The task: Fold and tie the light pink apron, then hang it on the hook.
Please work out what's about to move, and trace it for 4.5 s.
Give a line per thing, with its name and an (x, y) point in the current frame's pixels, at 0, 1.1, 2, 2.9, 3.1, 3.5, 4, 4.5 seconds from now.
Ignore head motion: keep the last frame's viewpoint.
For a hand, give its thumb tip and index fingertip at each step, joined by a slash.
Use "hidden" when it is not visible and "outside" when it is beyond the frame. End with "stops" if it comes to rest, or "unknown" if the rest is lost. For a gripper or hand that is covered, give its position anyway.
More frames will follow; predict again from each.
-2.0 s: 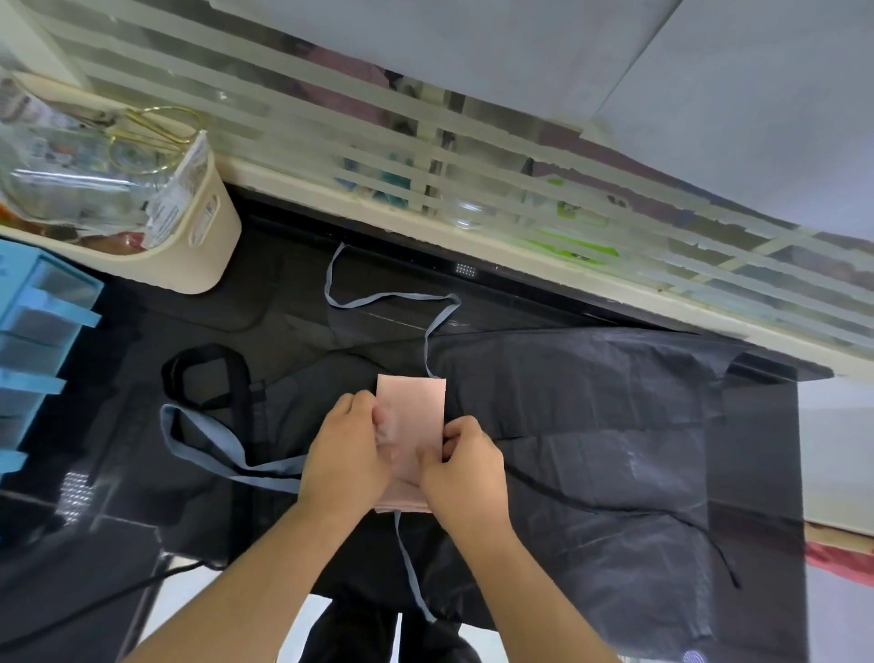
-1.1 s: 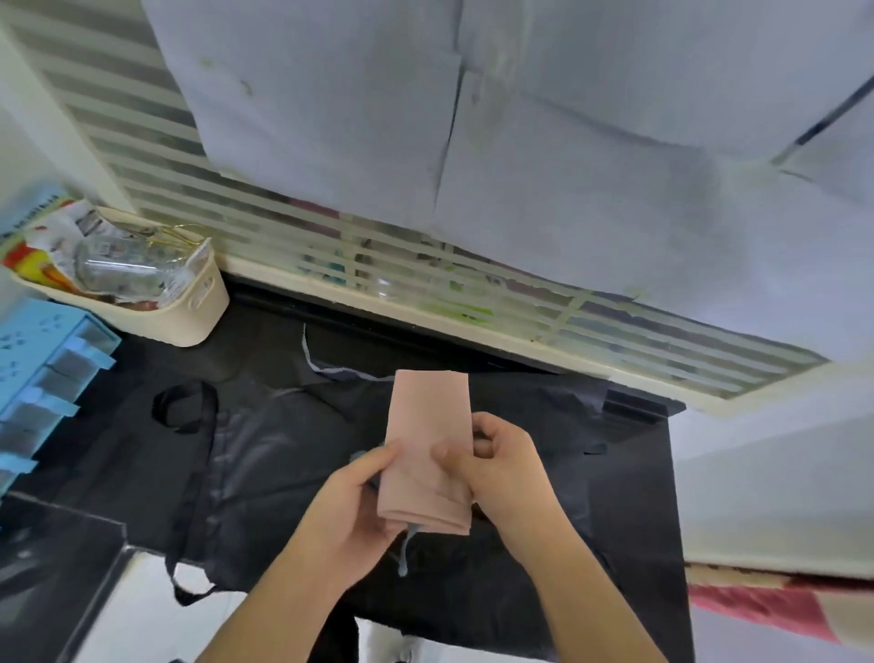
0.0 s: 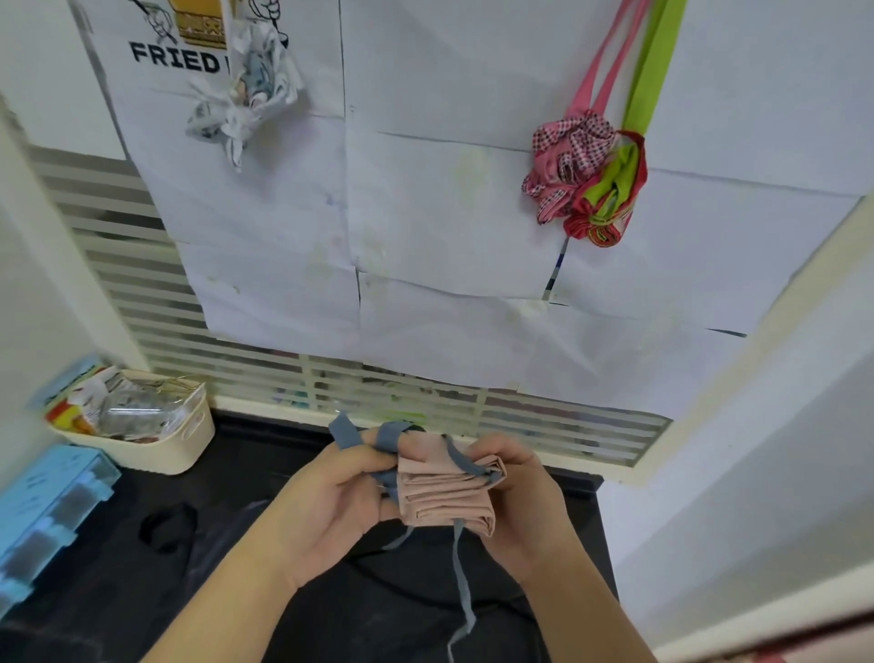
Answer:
light pink apron with blue straps: (445, 489) (464, 426) (481, 390) (445, 338) (442, 333) (519, 478) (477, 386) (490, 376)
left hand: (402, 456)/(424, 450) (464, 422)/(475, 403) (473, 408)/(488, 417) (442, 351)/(465, 368) (444, 346)/(462, 362) (517, 473)/(525, 477) (476, 398)/(494, 417) (512, 388)/(514, 395)
right hand: (452, 469)/(448, 452) (491, 411)/(485, 399) (486, 413)/(500, 415) (549, 442)/(533, 428) (485, 469)/(469, 495) (501, 428)/(509, 464) (521, 406)/(510, 450) (518, 424)/(517, 451)

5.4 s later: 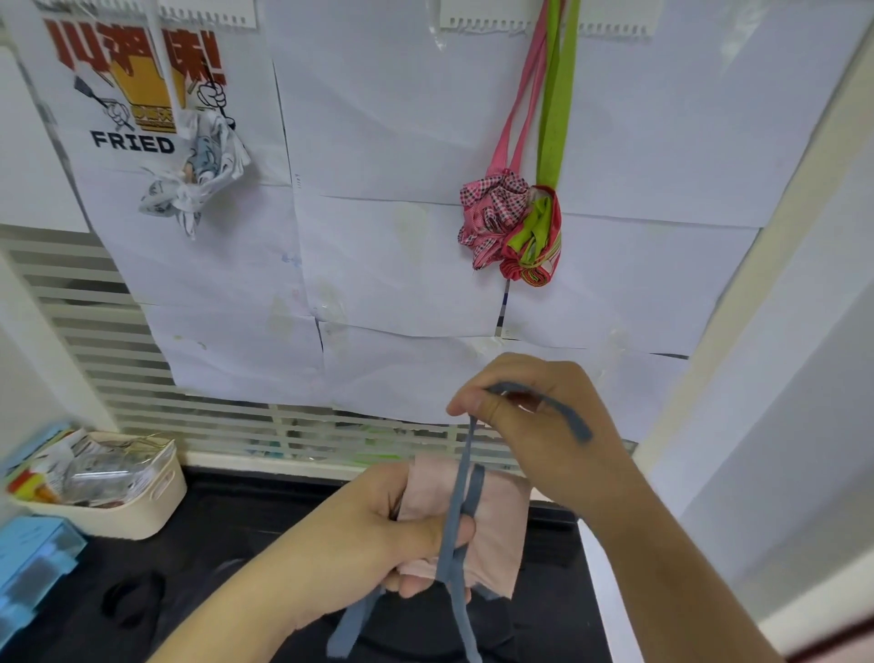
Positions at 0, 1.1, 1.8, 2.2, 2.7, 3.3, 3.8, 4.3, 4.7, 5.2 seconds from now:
light pink apron with blue straps: (471, 524) (427, 461) (419, 483) (409, 513) (413, 524) (444, 567) (462, 585) (368, 631) (340, 631) (328, 627)
left hand: (470, 515)/(471, 522) (428, 445)/(448, 470) unknown
right hand: (463, 396)/(452, 407) (447, 474)/(426, 489) (441, 485)/(437, 497) (421, 525)/(430, 538) (433, 530)/(442, 552) (499, 496)/(475, 478) (467, 450)/(457, 468) (411, 541)/(406, 520) (354, 587)/(352, 597) (341, 589)/(334, 584)

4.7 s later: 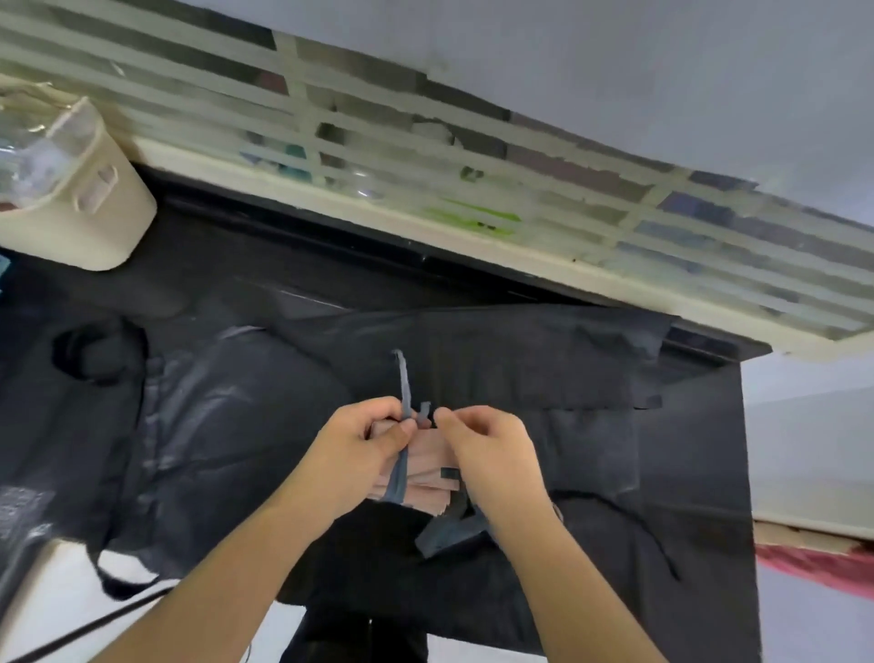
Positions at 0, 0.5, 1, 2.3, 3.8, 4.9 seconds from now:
light pink apron with blue straps: (421, 468) (397, 449) (396, 446) (384, 458) (381, 427) (400, 445)
left hand: (409, 424)/(425, 434) (400, 405)/(411, 405) (396, 404)/(408, 396) (402, 423)/(414, 415) (354, 406)/(361, 429) (393, 431)/(409, 425)
right hand: (441, 411)/(437, 422) (414, 401)/(405, 396) (412, 406)/(404, 402) (405, 419)/(395, 396) (511, 387)/(515, 432) (428, 413)/(425, 430)

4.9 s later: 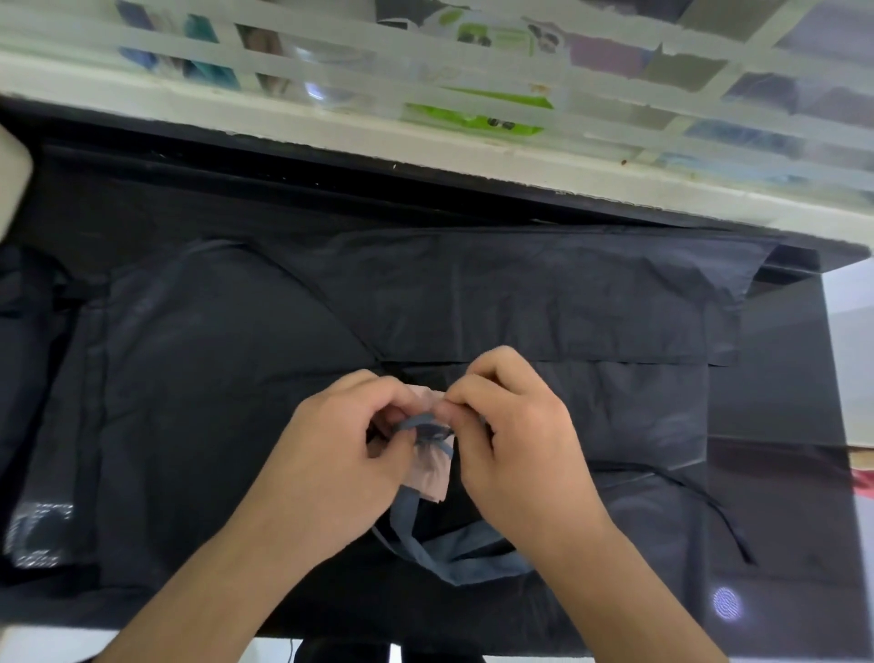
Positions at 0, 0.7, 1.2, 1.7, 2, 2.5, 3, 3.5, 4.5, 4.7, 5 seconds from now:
light pink apron with blue straps: (426, 448) (409, 449) (434, 443) (457, 447) (446, 466) (440, 469) (434, 474) (432, 452) stops
left hand: (413, 430)/(435, 421) (423, 430)/(428, 403) (409, 415)/(425, 421) (458, 426)/(467, 435) (470, 436)/(471, 449) (454, 408)/(463, 428) (446, 420)/(459, 435) (439, 443)/(450, 418) (423, 431)/(439, 429) (421, 430)/(436, 430) (451, 461)/(439, 440)
right hand: (457, 398)/(456, 421) (427, 429)/(409, 430) (482, 416)/(465, 428) (483, 432)/(494, 454) (481, 364)/(484, 427) (462, 436)/(460, 418) (446, 454)/(439, 427) (460, 441)/(466, 430) (459, 430)/(444, 446) (458, 437)/(436, 453) (465, 431)/(444, 452)

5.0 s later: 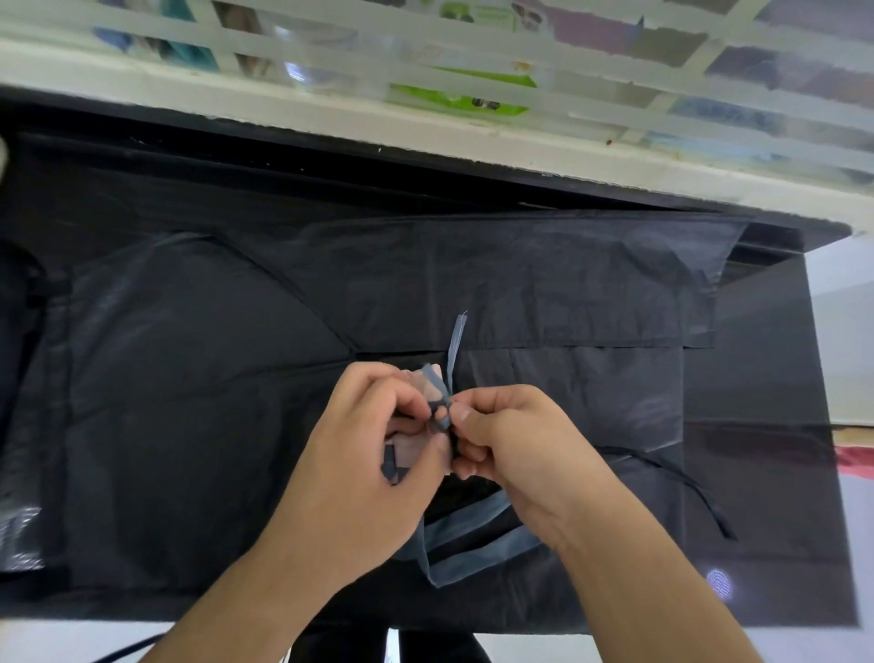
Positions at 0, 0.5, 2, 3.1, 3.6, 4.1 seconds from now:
light pink apron with blue straps: (421, 429) (415, 430) (341, 315) hidden hidden hidden
left hand: (442, 440)/(430, 420) (389, 428)/(378, 449) (331, 322)/(369, 315) unknown
right hand: (456, 413)/(435, 433) (470, 435)/(462, 440) (419, 471)/(414, 488) unknown

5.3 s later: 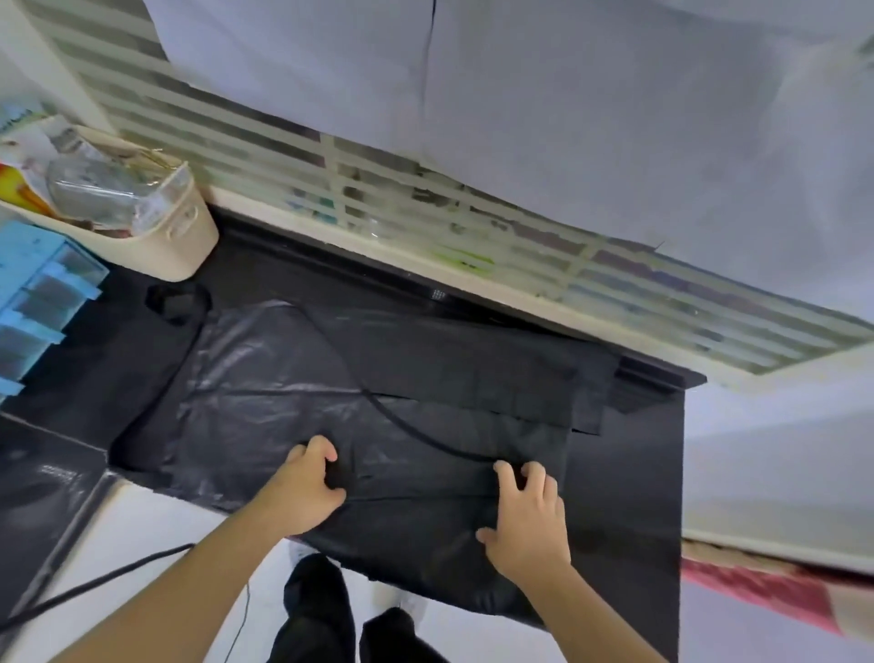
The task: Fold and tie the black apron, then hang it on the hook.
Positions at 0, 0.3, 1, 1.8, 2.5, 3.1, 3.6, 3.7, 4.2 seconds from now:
black apron: (393, 444) (398, 438) (389, 424) (453, 404) hidden hidden hidden hidden hidden
left hand: (340, 491)/(333, 461) (333, 481)/(327, 453) (347, 433)/(353, 396) (413, 239)/(428, 238) unknown
right hand: (475, 524)/(500, 463) (487, 523)/(507, 484) (444, 411)/(451, 366) (543, 338)/(539, 304) unknown

